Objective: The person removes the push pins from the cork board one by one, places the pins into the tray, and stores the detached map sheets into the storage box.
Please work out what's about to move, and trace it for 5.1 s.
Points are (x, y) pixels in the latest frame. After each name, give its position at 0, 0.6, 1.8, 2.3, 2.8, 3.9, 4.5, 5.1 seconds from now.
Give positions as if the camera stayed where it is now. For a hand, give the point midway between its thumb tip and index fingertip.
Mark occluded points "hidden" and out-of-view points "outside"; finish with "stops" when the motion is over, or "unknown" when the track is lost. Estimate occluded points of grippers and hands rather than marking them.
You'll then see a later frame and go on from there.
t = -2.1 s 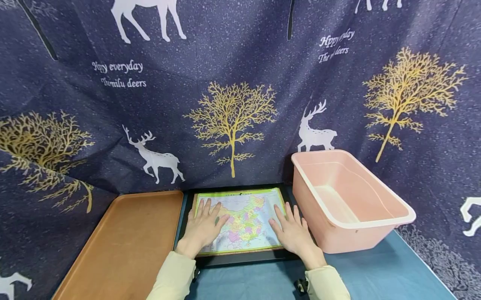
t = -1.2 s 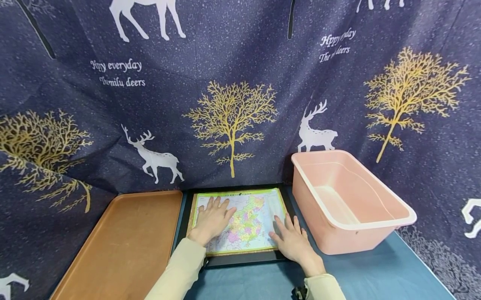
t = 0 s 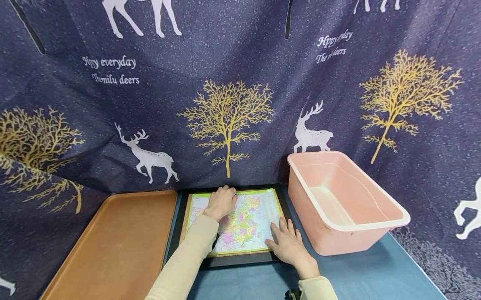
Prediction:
small dark push pin: (236, 195) hidden hidden hidden (237, 194) (228, 191) (204, 195) (185, 206)
left hand: (236, 196) (237, 195) (235, 195) (234, 195) (236, 196) (226, 191) (203, 196) (181, 206)

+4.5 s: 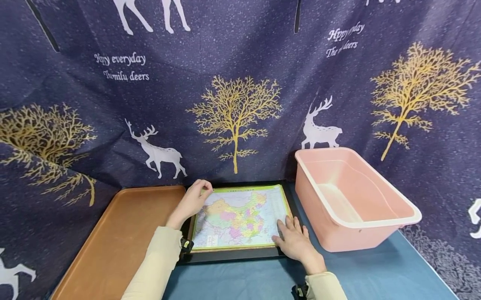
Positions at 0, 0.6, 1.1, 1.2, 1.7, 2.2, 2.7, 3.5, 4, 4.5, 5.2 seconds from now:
small dark push pin: (212, 191) (193, 201) (173, 211) (168, 217) (153, 231) (144, 242) (140, 245) hidden hidden hidden hidden
left hand: (210, 191) (189, 201) (169, 213) (164, 218) (149, 234) (140, 241) (135, 246) (141, 242) (158, 225) (179, 214) (193, 208)

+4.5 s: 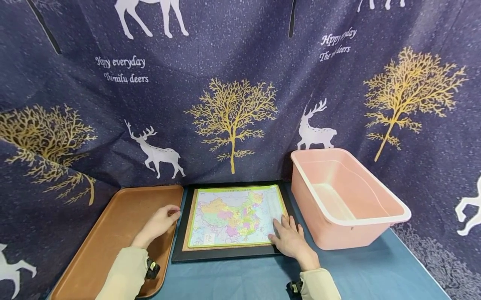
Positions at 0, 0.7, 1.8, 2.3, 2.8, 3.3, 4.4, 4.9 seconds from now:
green-bordered map sheet: (238, 217) (238, 217) (237, 215) (237, 215) (238, 215) (238, 213) (240, 211) (241, 206)
left hand: (177, 213) (191, 208) (194, 208) (194, 208) (194, 208) (194, 206) (195, 200) (194, 195)

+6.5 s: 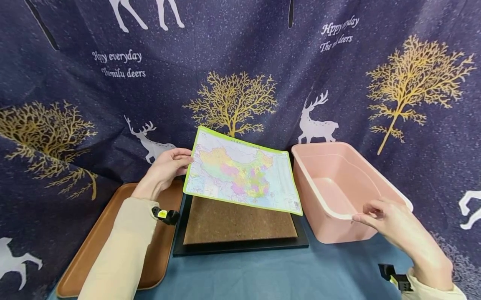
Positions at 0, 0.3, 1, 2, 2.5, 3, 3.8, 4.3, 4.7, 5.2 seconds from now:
green-bordered map sheet: (243, 172) (240, 158) (276, 154) (309, 169) (313, 175) (309, 176) (314, 186) (319, 188) (316, 185) (316, 185)
left hand: (191, 157) (183, 147) (220, 141) (267, 154) (275, 157) (280, 151) (295, 156) (300, 156) (294, 160) (277, 166)
right hand: (359, 219) (359, 220) (359, 219) (356, 219) (356, 221) (357, 220) (358, 221) (359, 219) (354, 209) (314, 193)

